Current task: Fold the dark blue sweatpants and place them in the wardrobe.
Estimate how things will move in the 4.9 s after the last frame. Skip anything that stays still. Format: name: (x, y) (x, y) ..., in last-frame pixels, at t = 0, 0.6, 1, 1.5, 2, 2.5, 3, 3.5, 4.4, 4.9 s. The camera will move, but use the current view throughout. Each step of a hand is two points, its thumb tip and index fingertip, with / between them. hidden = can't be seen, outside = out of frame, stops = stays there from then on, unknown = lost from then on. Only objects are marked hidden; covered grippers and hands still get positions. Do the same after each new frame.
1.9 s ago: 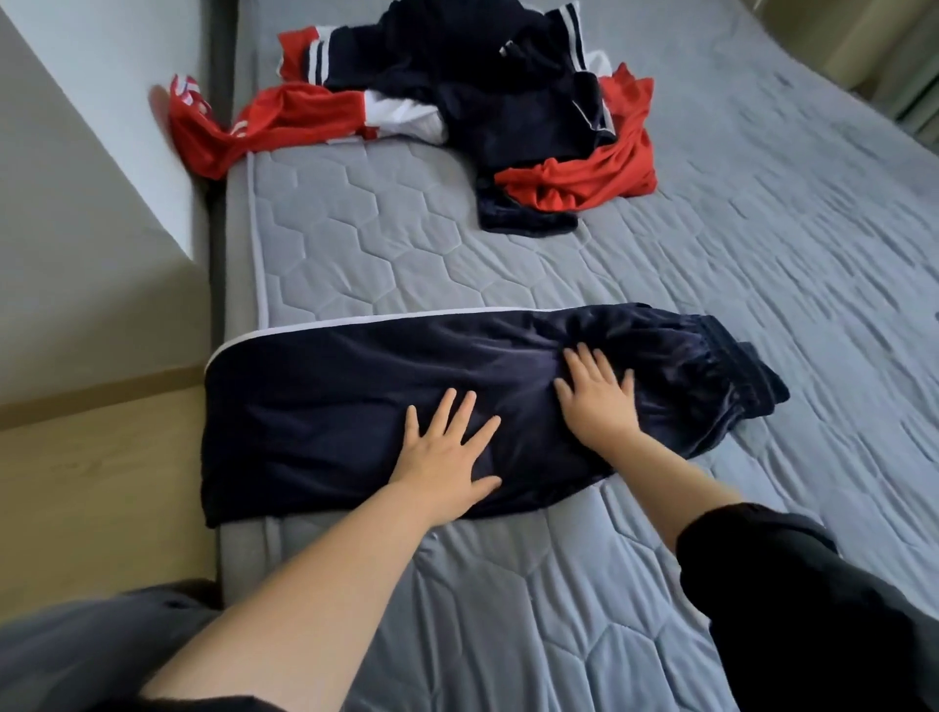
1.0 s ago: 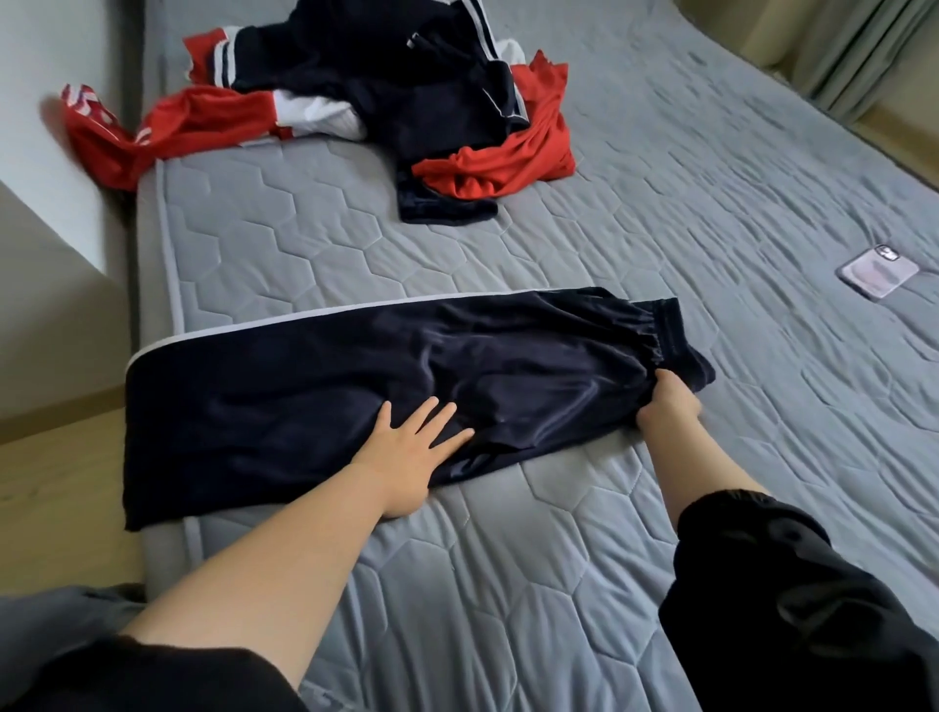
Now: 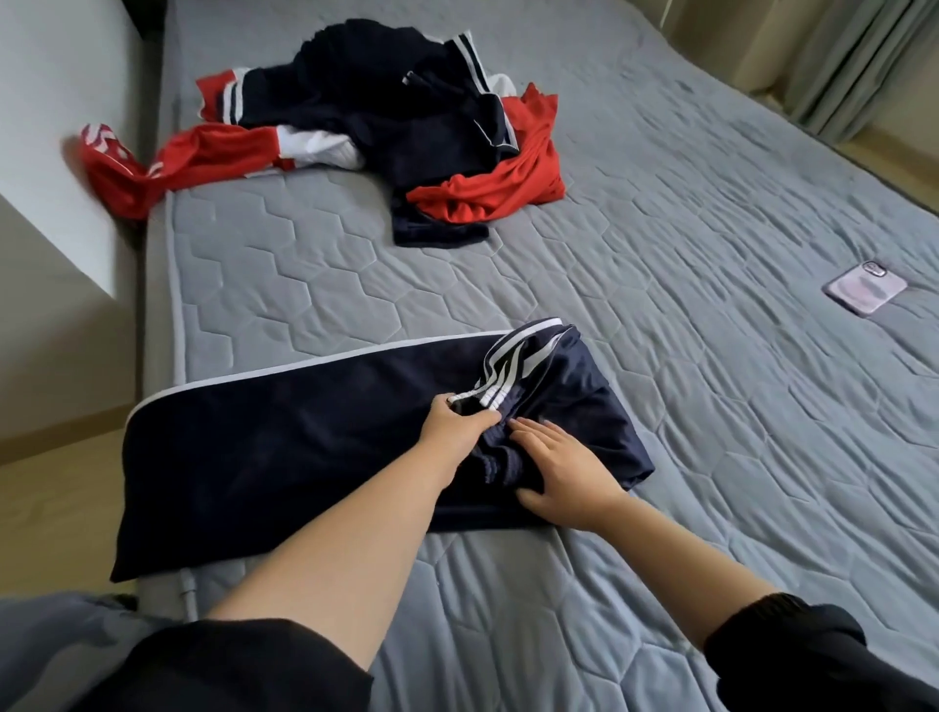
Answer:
dark blue sweatpants with white side trim: (374, 437) (362, 432) (367, 437) (420, 422) (367, 441) (353, 449) (363, 450) (387, 413) (401, 415) (408, 407)
left hand: (498, 407)/(465, 397) (434, 401)/(421, 391) (463, 436)/(469, 396) (545, 414)/(572, 378) (331, 416)/(364, 427) (329, 458)/(330, 458) (325, 410)/(331, 417) (359, 413)/(374, 411) (391, 436)/(387, 389) (391, 402)/(381, 365)
right hand: (519, 494)/(512, 437) (519, 314)/(533, 333) (538, 367)/(574, 355) (596, 281)/(601, 294) (460, 371)/(457, 368) (429, 415)/(462, 378) (425, 382)/(441, 400) (458, 332)/(481, 309) (500, 358)/(527, 354) (491, 330)/(507, 335)

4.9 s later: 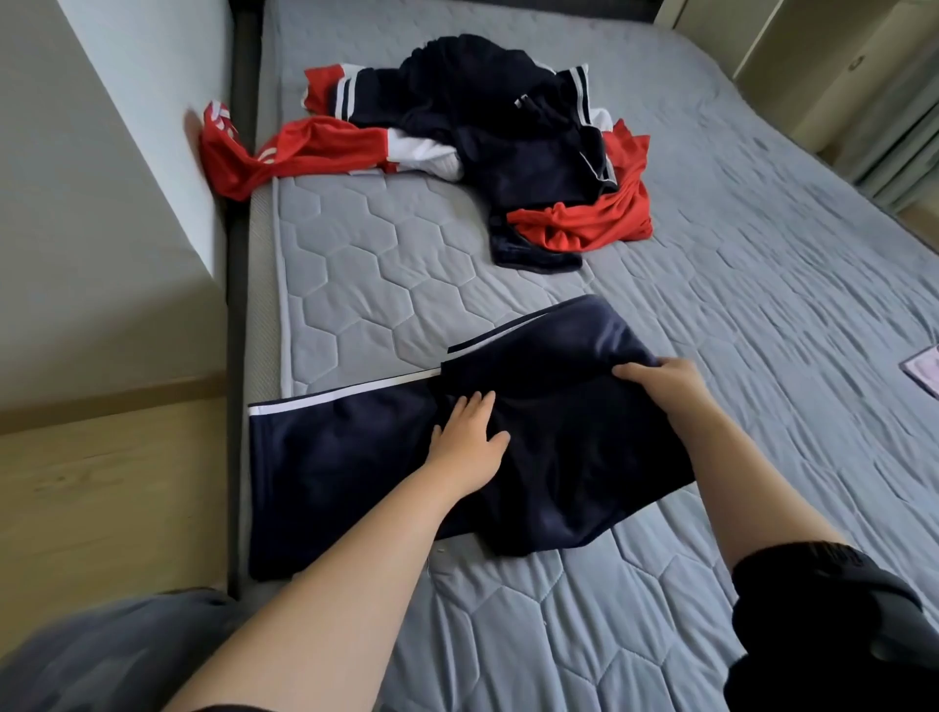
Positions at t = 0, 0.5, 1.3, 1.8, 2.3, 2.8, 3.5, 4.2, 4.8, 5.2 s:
dark blue sweatpants with white side trim: (514, 433) (446, 424) (429, 414) (413, 404) (424, 419) (410, 463) (410, 469) (392, 482) (408, 479) (399, 482)
left hand: (502, 428)/(489, 386) (392, 355)/(437, 366) (328, 411)/(325, 404) (299, 373)/(338, 378) (341, 446)/(325, 438) (341, 412)/(316, 357) (351, 404)/(338, 360) (301, 343)/(289, 384) (415, 400)/(414, 394) (418, 434)/(424, 376)
right hand: (609, 368)/(622, 375) (466, 353)/(464, 350) (470, 343)/(476, 333) (376, 371)/(390, 328) (483, 396)/(497, 402) (454, 378)/(470, 389) (461, 377)/(465, 341) (358, 348)/(391, 370) (464, 370)/(476, 394) (452, 454)/(443, 436)

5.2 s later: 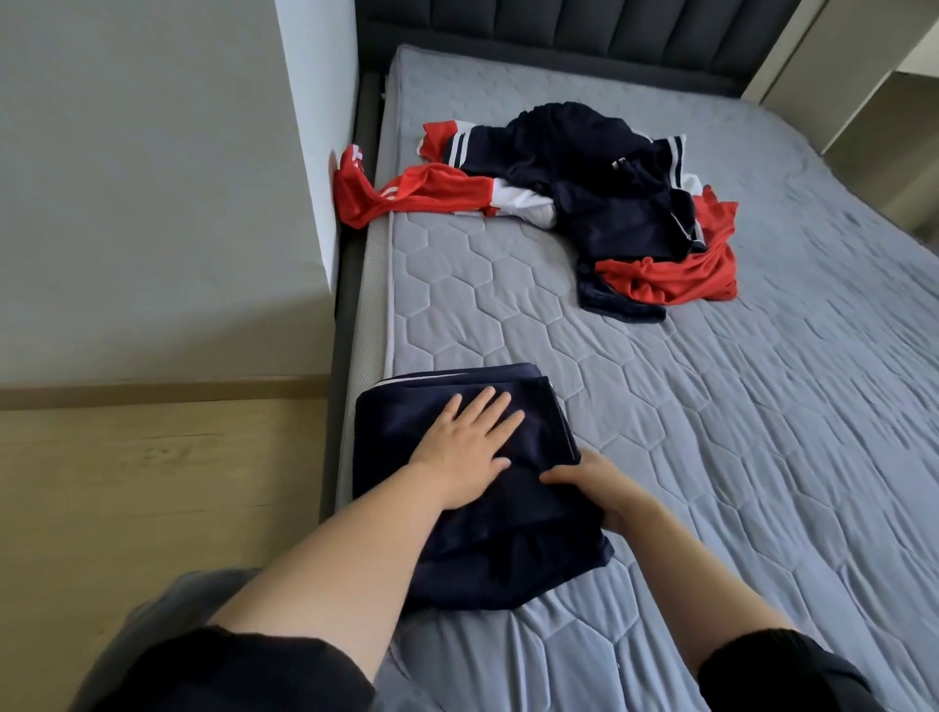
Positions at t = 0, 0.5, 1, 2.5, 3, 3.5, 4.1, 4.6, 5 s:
dark blue sweatpants with white side trim: (484, 499) (402, 419) outside hidden hidden hidden hidden hidden hidden
left hand: (507, 456)/(518, 403) (336, 346)/(370, 221) outside unknown
right hand: (538, 480)/(528, 462) (401, 318)/(368, 314) (36, 274)/(0, 274) unknown

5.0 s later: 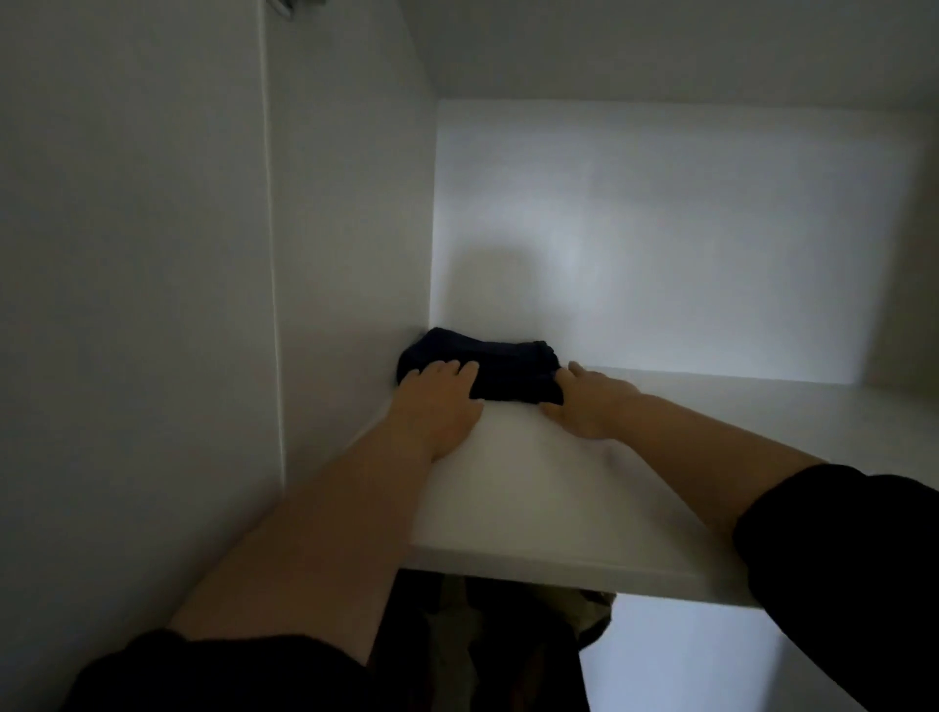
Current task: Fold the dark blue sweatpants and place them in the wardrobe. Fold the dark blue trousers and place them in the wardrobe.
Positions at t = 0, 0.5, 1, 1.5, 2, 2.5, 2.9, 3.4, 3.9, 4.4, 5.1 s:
dark blue sweatpants with white side trim: (484, 364) (563, 419) hidden hidden hidden hidden hidden hidden hidden hidden hidden
left hand: (480, 394)/(472, 354) outside unknown
right hand: (537, 402)/(554, 372) outside unknown

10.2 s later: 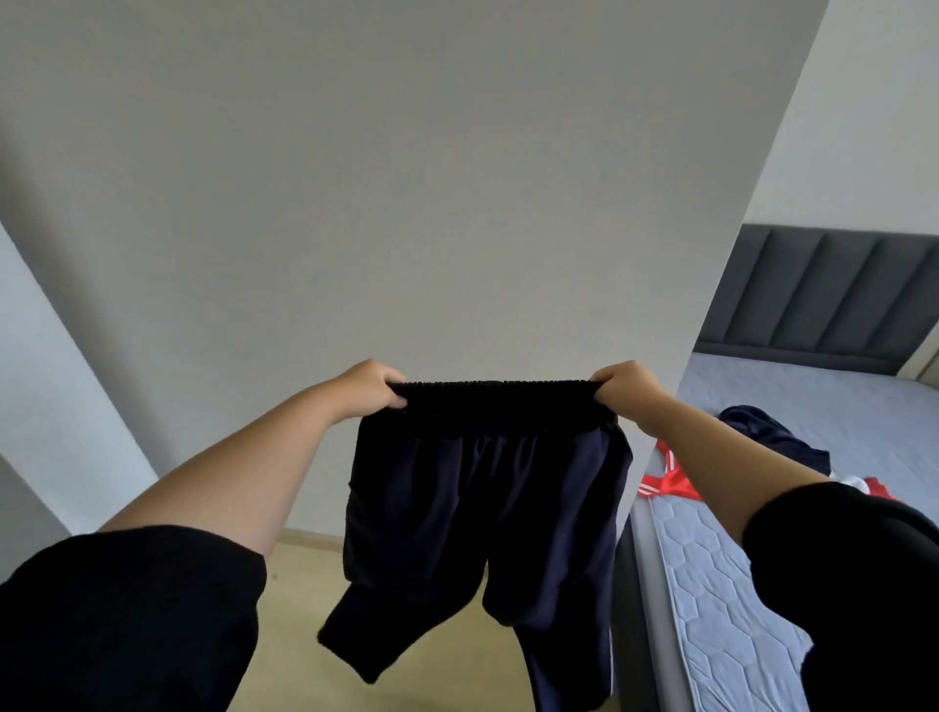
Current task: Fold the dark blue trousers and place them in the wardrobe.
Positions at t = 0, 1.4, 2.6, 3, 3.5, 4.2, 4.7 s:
dark blue trousers with double white stripes: (487, 521) (478, 558) (463, 558) (464, 538) (470, 532) (481, 547) (454, 552)
left hand: (400, 405)/(411, 405) (392, 373)/(410, 378) (432, 399)/(441, 418) (474, 416)/(471, 381) (457, 406)/(462, 351) (441, 448)/(440, 426) (460, 408)/(452, 402)
right hand: (611, 401)/(591, 405) (515, 449)/(484, 429) (503, 424)/(489, 413) (516, 393)/(513, 389) (518, 382)/(522, 384) (517, 392)/(520, 397) (496, 431)/(514, 416)

